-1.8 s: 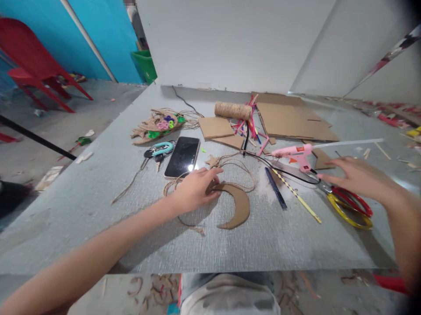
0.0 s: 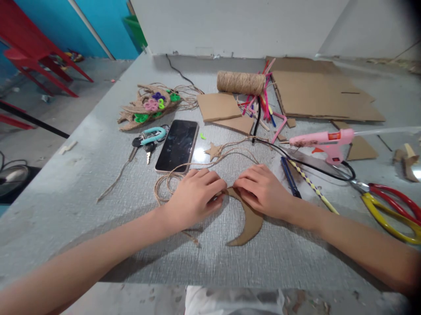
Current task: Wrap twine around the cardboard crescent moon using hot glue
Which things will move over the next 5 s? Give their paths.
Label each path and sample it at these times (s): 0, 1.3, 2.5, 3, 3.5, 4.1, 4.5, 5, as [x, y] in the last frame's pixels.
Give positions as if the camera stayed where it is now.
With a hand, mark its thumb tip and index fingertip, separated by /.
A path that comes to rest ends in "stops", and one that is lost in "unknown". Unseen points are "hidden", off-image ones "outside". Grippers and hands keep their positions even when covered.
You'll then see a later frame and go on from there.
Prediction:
cardboard crescent moon: [252, 217] [252, 217] [252, 216] [256, 200] [256, 212] [255, 219] [251, 223] [251, 226]
loose length of jute twine: [187, 179] [187, 178] [186, 176] [180, 182] [173, 185] stops
left hand: [220, 192]/[219, 193] [220, 191]/[226, 189] [221, 192]/[220, 190] [226, 199]/[228, 195] [226, 211]/[230, 210] [230, 222]/[232, 218] [233, 223]/[237, 221] [233, 231]/[236, 223]
right hand: [237, 188]/[234, 189] [241, 188]/[236, 190] [231, 201]/[238, 188] [241, 201]/[241, 189] [246, 212]/[244, 212] [243, 218]/[243, 212] [243, 219]/[242, 213] [239, 224]/[241, 219]

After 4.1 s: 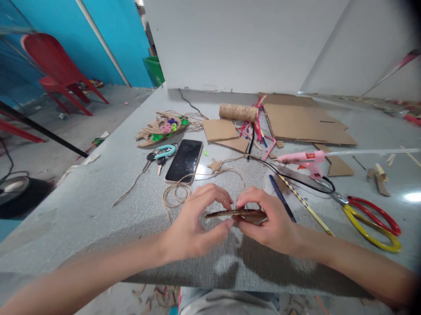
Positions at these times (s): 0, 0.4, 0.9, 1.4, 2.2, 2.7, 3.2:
pink hot glue gun: [305, 160] [305, 160] [305, 160] [305, 160] hidden hidden [313, 168]
cardboard crescent moon: [247, 215] [244, 219] [244, 221] [246, 223] [246, 223] [245, 223] [238, 236]
loose length of jute twine: [185, 188] [185, 189] [184, 189] [198, 181] [193, 184] [193, 185] [191, 188]
left hand: [228, 217]/[229, 214] [230, 219]/[233, 216] [230, 225]/[232, 218] [218, 184]/[215, 185] [231, 207]/[232, 195] [234, 213]/[233, 196] [229, 213]/[229, 215]
right hand: [238, 217]/[238, 208] [238, 218]/[237, 210] [235, 221]/[236, 214] [232, 209]/[230, 183] unknown

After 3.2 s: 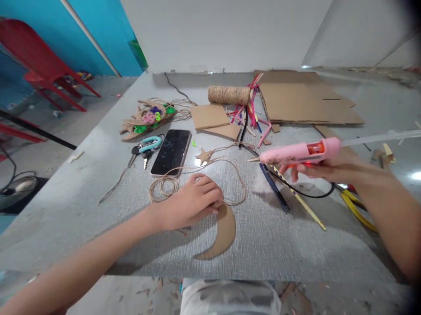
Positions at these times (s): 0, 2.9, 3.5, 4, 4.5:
pink hot glue gun: [305, 153] hidden hidden [257, 195] [258, 197]
loose length of jute twine: [175, 181] [165, 179] stops
left hand: [217, 205]/[218, 207] [208, 206]/[204, 196] stops

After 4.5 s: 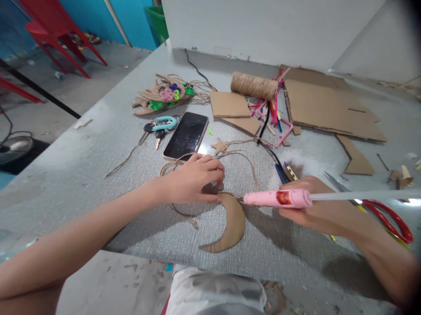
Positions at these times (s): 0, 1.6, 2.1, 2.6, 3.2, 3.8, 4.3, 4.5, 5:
pink hot glue gun: [280, 199] hidden hidden [328, 149] stops
cardboard crescent moon: [235, 224] [237, 222] [238, 223] [239, 224] [249, 214] [250, 211] stops
loose length of jute twine: [180, 164] [184, 165] [185, 165] [187, 169] stops
left hand: [220, 199]/[218, 187] [219, 196]/[225, 189] [224, 197]/[227, 192] [223, 200]/[230, 195] [226, 200]/[230, 187] [231, 200]/[226, 192] stops

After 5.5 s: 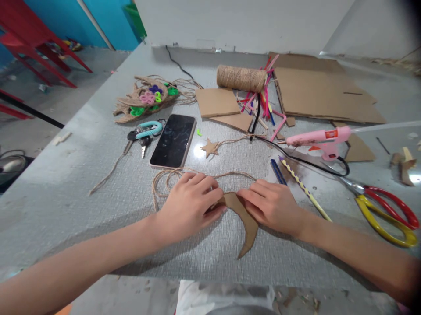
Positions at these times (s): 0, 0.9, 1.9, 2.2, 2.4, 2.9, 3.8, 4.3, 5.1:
pink hot glue gun: [324, 139] [324, 139] [324, 139] [324, 139] [324, 139] [324, 139] [325, 139] [313, 159] [286, 207]
cardboard crescent moon: [245, 214] [244, 213] [243, 218] [248, 212] [242, 208] [241, 207] [248, 223] [246, 224] [241, 218]
left hand: [224, 202]/[217, 200] [223, 204]/[223, 193] [226, 227]/[231, 223] [224, 209]/[225, 213] [224, 210]/[223, 217] [221, 213]/[221, 217] [222, 203]/[230, 202] [226, 212]/[239, 203] [227, 211]/[223, 201]
right hand: [242, 200]/[238, 196] [233, 216]/[240, 197] [251, 223]/[244, 217] [246, 220]/[239, 208] [244, 215]/[240, 204] [243, 213]/[238, 202] [314, 150]/[318, 142] unknown

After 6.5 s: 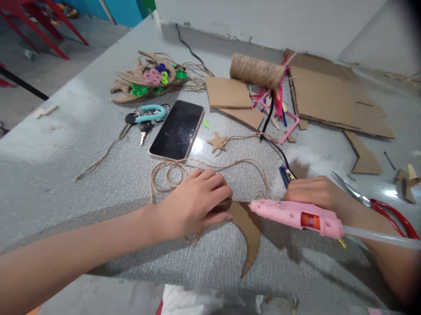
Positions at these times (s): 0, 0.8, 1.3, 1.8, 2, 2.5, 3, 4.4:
pink hot glue gun: [299, 217] [304, 219] [304, 219] [305, 219] [305, 219] [306, 222] [310, 226] [365, 150]

